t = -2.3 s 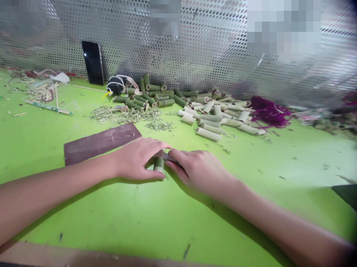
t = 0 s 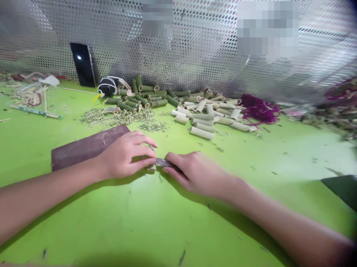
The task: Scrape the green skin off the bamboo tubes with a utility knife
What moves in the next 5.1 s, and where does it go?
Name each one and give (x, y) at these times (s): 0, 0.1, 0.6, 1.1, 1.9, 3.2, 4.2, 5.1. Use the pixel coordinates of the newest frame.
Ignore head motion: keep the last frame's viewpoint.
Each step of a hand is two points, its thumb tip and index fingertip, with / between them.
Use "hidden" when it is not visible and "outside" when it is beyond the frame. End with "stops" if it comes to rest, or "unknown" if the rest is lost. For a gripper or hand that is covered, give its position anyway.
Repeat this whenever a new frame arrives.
utility knife: (170, 165) (170, 165) (168, 164) (164, 156) (167, 157) (169, 165) (163, 164) (166, 166)
left hand: (156, 161)/(155, 162) (156, 159)/(155, 162) (146, 143)/(145, 142) (158, 173)/(159, 146) (160, 173)/(158, 156) (157, 174)/(158, 157) (155, 173)/(155, 157) (157, 165)/(155, 164)
right hand: (163, 167)/(169, 171) (163, 167)/(169, 171) (163, 166)/(170, 171) (161, 159)/(168, 162) (162, 160)/(167, 165) (164, 168)/(172, 173) (160, 167)/(168, 172) (159, 168)/(168, 172)

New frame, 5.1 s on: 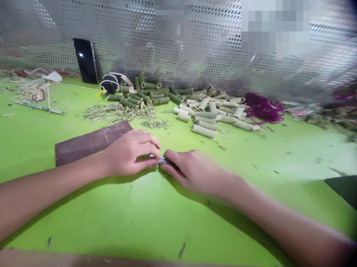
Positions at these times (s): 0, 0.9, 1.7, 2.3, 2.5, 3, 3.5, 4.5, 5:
utility knife: (168, 162) (168, 162) (170, 154) (167, 154) (166, 156) (165, 159) (165, 161) (167, 158) (167, 153)
left hand: (159, 161)/(157, 161) (158, 162)/(156, 146) (165, 176)/(165, 146) (160, 174)/(158, 150) (160, 173)/(157, 151) (159, 172)/(154, 153) (161, 171)/(153, 155) (156, 169)/(158, 149) (159, 172)/(161, 145)
right hand: (161, 165)/(169, 169) (161, 164)/(170, 170) (164, 155)/(168, 158) (162, 157)/(168, 161) (161, 158)/(167, 161) (162, 162)/(168, 166) (161, 163)/(167, 166) (164, 160)/(170, 165) (162, 155)/(167, 158)

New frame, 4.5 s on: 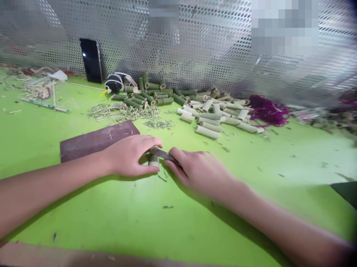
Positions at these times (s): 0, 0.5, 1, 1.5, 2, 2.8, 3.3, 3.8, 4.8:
left hand: (160, 168)/(161, 149) (162, 172)/(165, 145) (161, 171)/(159, 154) (163, 165)/(159, 156) (153, 139)/(155, 128) (162, 170)/(162, 148) (160, 169)/(156, 160) (164, 161)/(159, 162) (163, 171)/(162, 149)
right hand: (167, 161)/(173, 165) (165, 155)/(170, 159) (164, 161)/(171, 167) (165, 166)/(172, 172) (165, 164)/(172, 172) (165, 155)/(172, 160) (163, 164)/(170, 170) (163, 166)/(170, 171) (165, 157)/(171, 162)

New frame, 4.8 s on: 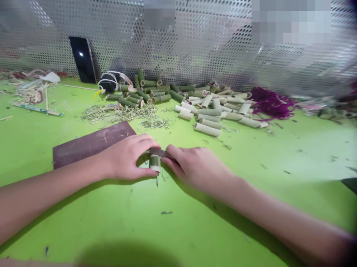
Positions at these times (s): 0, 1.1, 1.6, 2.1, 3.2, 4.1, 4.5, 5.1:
utility knife: (168, 156) (174, 164) (174, 164) (175, 164) (169, 152) (172, 155) (175, 160) (174, 163)
left hand: (160, 174)/(160, 150) (159, 161)/(157, 161) (151, 137)/(151, 137) (156, 163)/(158, 146) (159, 170)/(162, 141) (164, 174)/(162, 153) (162, 174)/(163, 157) (162, 162)/(158, 163)
right hand: (163, 158)/(170, 163) (166, 167)/(177, 174) (167, 166)/(177, 174) (167, 167)/(178, 173) (166, 154)/(172, 160) (165, 157)/(171, 162) (165, 164)/(172, 169) (166, 165)/(175, 170)

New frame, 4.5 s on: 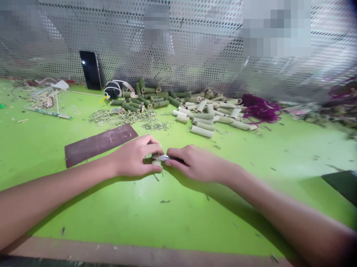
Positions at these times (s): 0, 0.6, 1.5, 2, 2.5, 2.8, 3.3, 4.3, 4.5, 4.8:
utility knife: (173, 158) (173, 160) (172, 160) (172, 160) (169, 154) (169, 153) (170, 153) (171, 158) (170, 159) (174, 166)
left hand: (162, 170)/(162, 156) (162, 159)/(158, 160) (148, 136)/(149, 131) (149, 142)/(149, 139) (162, 170)/(163, 147) (163, 170)/(163, 147) (167, 173)/(165, 147) (165, 171)/(166, 145) (166, 170)/(162, 155) (164, 168)/(160, 158)

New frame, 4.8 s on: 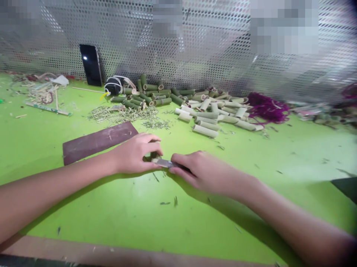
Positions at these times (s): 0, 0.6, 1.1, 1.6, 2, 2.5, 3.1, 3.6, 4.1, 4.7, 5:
utility knife: (176, 165) (171, 152) (173, 157) (178, 160) (172, 159) (173, 161) (173, 160) (168, 157) (173, 159) (170, 160) (174, 161)
left hand: (165, 167)/(161, 157) (166, 173)/(167, 147) (165, 175)/(163, 157) (164, 176)/(167, 155) (166, 175)/(162, 160) (165, 174)/(163, 158) (162, 169)/(161, 157) (165, 168)/(162, 155) (163, 168)/(163, 155) (165, 168)/(160, 159) (165, 170)/(164, 153)
right hand: (169, 166)/(177, 172) (166, 154)/(171, 159) (167, 159)/(172, 164) (168, 161)/(175, 168) (164, 161)/(169, 165) (166, 163)/(174, 169) (166, 162)/(175, 167) (163, 160)/(168, 164) (165, 161)/(174, 167) (164, 161)/(172, 167) (166, 162)/(175, 169)

